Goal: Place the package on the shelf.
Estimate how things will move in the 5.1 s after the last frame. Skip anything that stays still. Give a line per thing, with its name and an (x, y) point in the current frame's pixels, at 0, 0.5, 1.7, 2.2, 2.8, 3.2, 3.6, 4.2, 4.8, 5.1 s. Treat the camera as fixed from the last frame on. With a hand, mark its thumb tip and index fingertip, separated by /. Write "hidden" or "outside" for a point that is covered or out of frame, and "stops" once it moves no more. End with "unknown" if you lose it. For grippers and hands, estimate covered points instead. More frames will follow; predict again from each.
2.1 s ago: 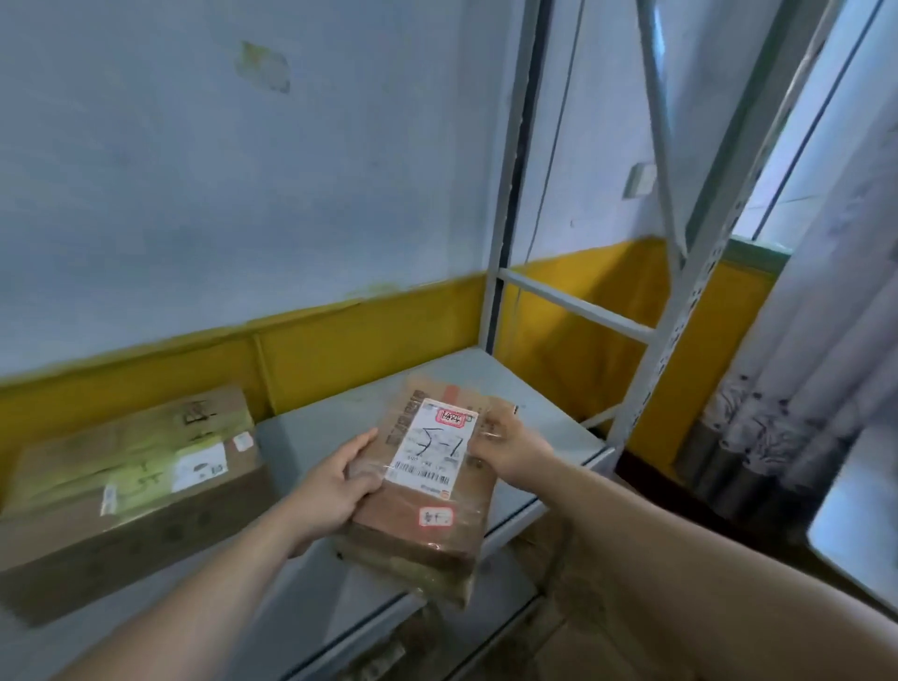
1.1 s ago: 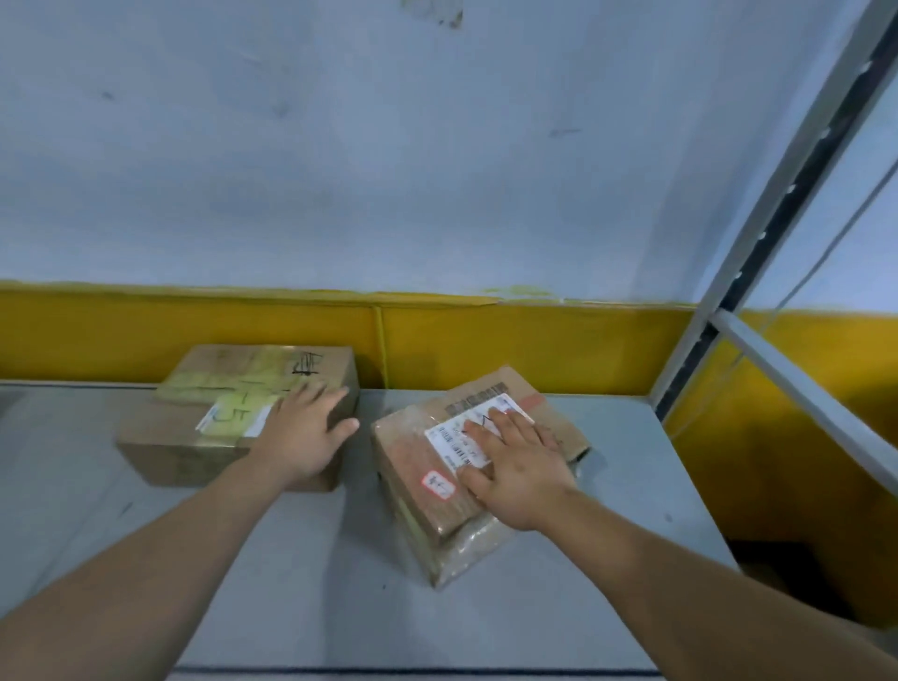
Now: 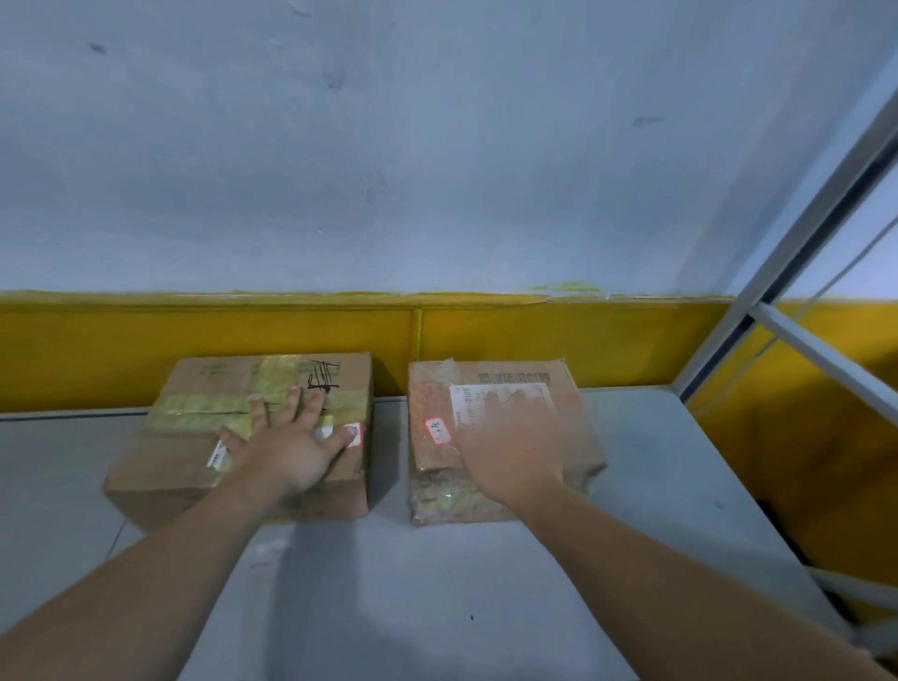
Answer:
taped cardboard box with red-stamped label: (498, 438) (489, 409) (480, 406) stops
left hand: (355, 420)/(320, 385) (353, 418)/(320, 384) (189, 517)/(138, 449) unknown
right hand: (465, 420)/(494, 389) (455, 391)/(473, 361) (358, 381)/(382, 350) unknown

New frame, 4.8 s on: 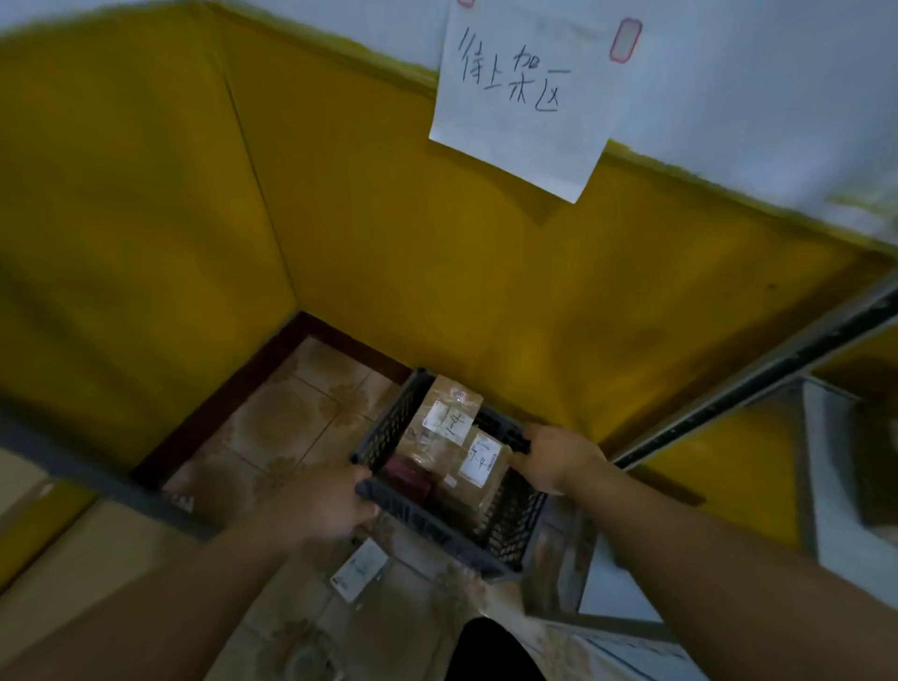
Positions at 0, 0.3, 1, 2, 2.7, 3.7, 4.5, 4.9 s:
long taped cardboard box marked 1-4: (441, 424) (441, 424) (441, 428) (425, 261) hidden hidden outside outside
left hand: (377, 503)/(368, 497) (394, 444)/(385, 422) (425, 445)/(413, 435) (369, 289)/(364, 259) unknown
right hand: (503, 450)/(525, 436) (484, 407)/(494, 399) (453, 407)/(474, 401) (489, 215)/(551, 170) unknown

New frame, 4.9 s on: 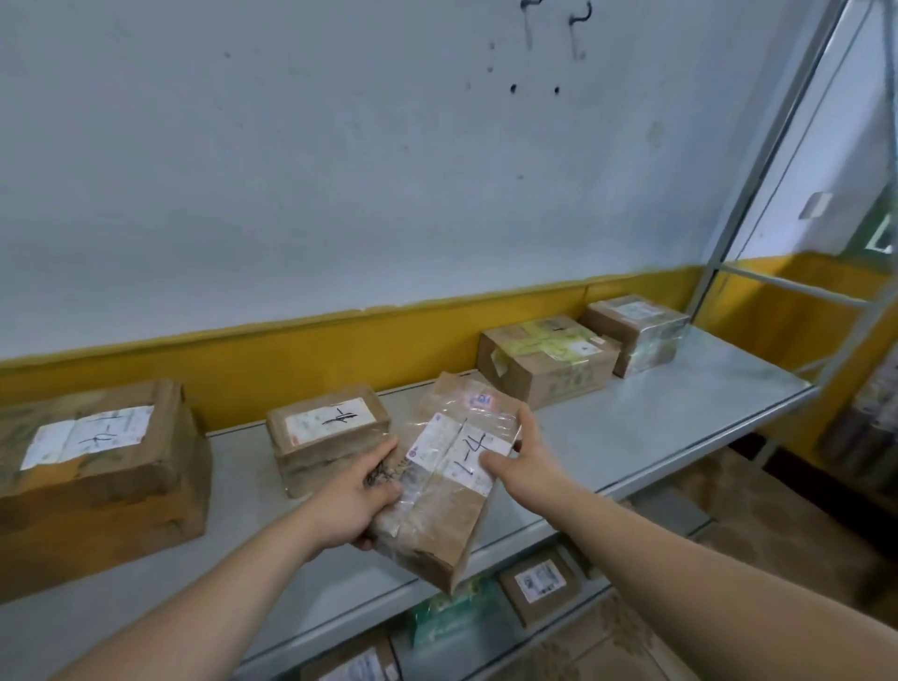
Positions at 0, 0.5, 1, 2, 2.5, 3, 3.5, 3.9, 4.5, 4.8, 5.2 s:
long taped cardboard box marked 1-4: (446, 475) (464, 451) (460, 441) (445, 396) (438, 393) (437, 396) hidden hidden hidden hidden hidden
left hand: (400, 480)/(399, 429) (424, 449)/(435, 429) (380, 412)/(365, 386) (358, 409)/(328, 389) (349, 410)/(322, 389) (332, 414)/(295, 398) (48, 458)/outside unknown
right hand: (476, 454)/(509, 400) (491, 453)/(500, 438) (448, 431)/(446, 400) (416, 401)/(420, 377) (408, 393)/(417, 372) (398, 377)/(406, 363) (58, 361)/(65, 319) unknown

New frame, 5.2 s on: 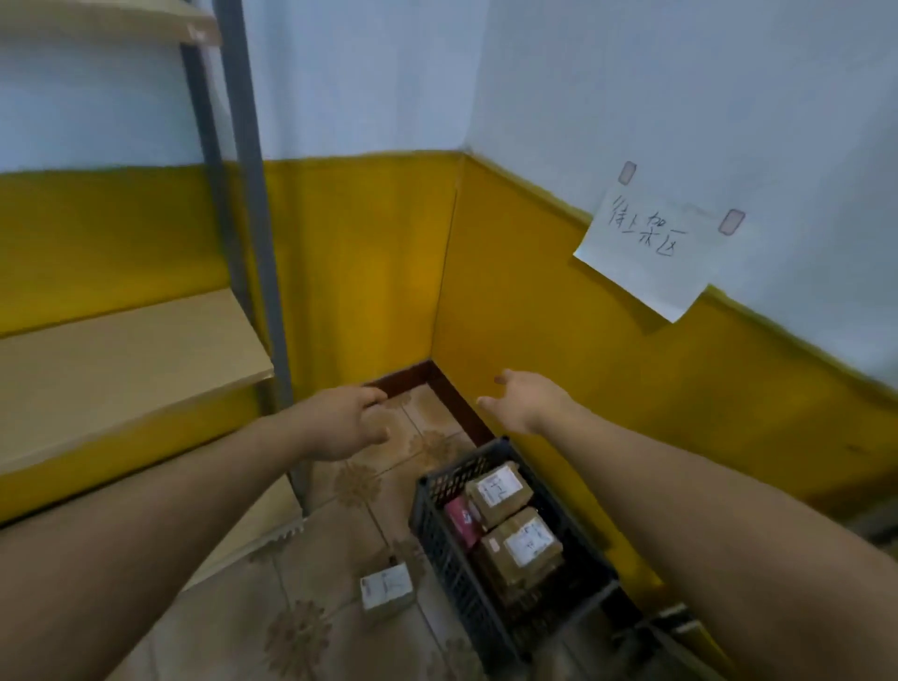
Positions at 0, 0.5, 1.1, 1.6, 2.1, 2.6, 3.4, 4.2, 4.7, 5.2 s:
plastic-wrapped brown parcel marked 5-1: (498, 493) (498, 493) (498, 493) (500, 495) (492, 479) (470, 482) (420, 625) (429, 623) (396, 521) (487, 377)
small brown parcel marked 1-6: (386, 588) (386, 588) (386, 588) (386, 588) (386, 588) (386, 588) (385, 582) (379, 603) (338, 492) (409, 326)
left hand: (396, 426)/(387, 390) (461, 422)/(462, 410) (484, 462)/(477, 456) (491, 496)/(486, 486) (481, 479)/(473, 474) (444, 474)/(442, 476) (374, 580)/(373, 567) (381, 594)/(383, 579) (335, 480)/(340, 472) (361, 315)/(387, 299)
right hand: (475, 393)/(501, 373) (548, 432)/(571, 438) (544, 478)/(554, 485) (519, 495)/(523, 502) (500, 479)/(508, 477) (476, 475)/(491, 472) (425, 616)/(449, 606) (435, 619)/(443, 610) (407, 519)/(422, 504) (498, 378)/(523, 362)

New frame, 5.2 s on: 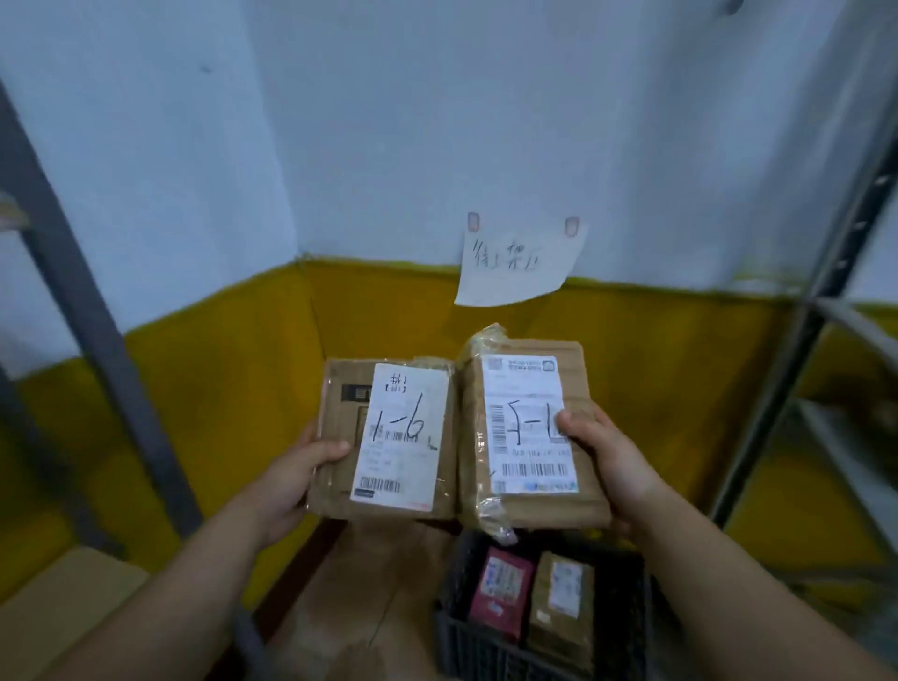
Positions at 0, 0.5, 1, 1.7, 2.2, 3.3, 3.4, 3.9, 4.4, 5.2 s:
small brown parcel marked 1-6: (389, 438) (809, 123) hidden hidden hidden outside outside outside hidden outside
left hand: (357, 453)/(359, 422) (724, 56)/(748, 19) unknown

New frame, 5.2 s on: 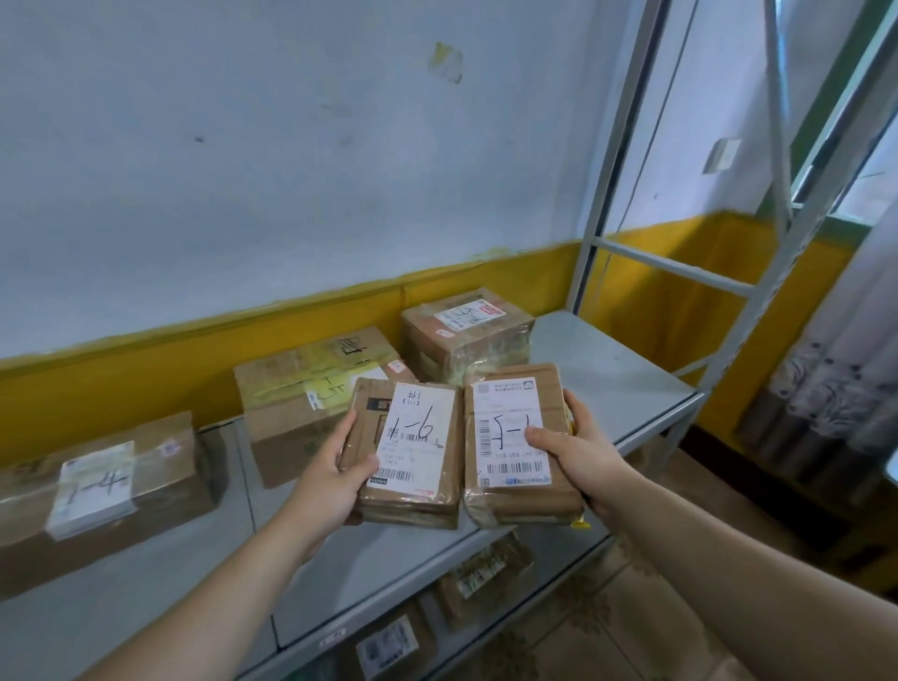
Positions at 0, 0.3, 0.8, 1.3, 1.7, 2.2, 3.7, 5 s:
plastic-wrapped brown parcel marked 5-1: (519, 444) (504, 439) (430, 489) (373, 515) (358, 495) (350, 497) (353, 500) outside
small brown parcel marked 1-6: (404, 451) (386, 475) (263, 587) (181, 609) (153, 605) (154, 598) (123, 615) hidden
left hand: (375, 455)/(354, 402) (359, 486)/(328, 437) (228, 603)/(173, 572) (215, 563)/(166, 533) (191, 567)/(149, 534) (208, 561)/(162, 527) (119, 651)/(10, 623) unknown
right hand: (522, 435)/(553, 392) (510, 430)/(523, 388) (433, 471)/(448, 444) (365, 550)/(352, 481) (317, 520)/(331, 463) (312, 519)/(327, 458) (284, 537)/(294, 479) unknown

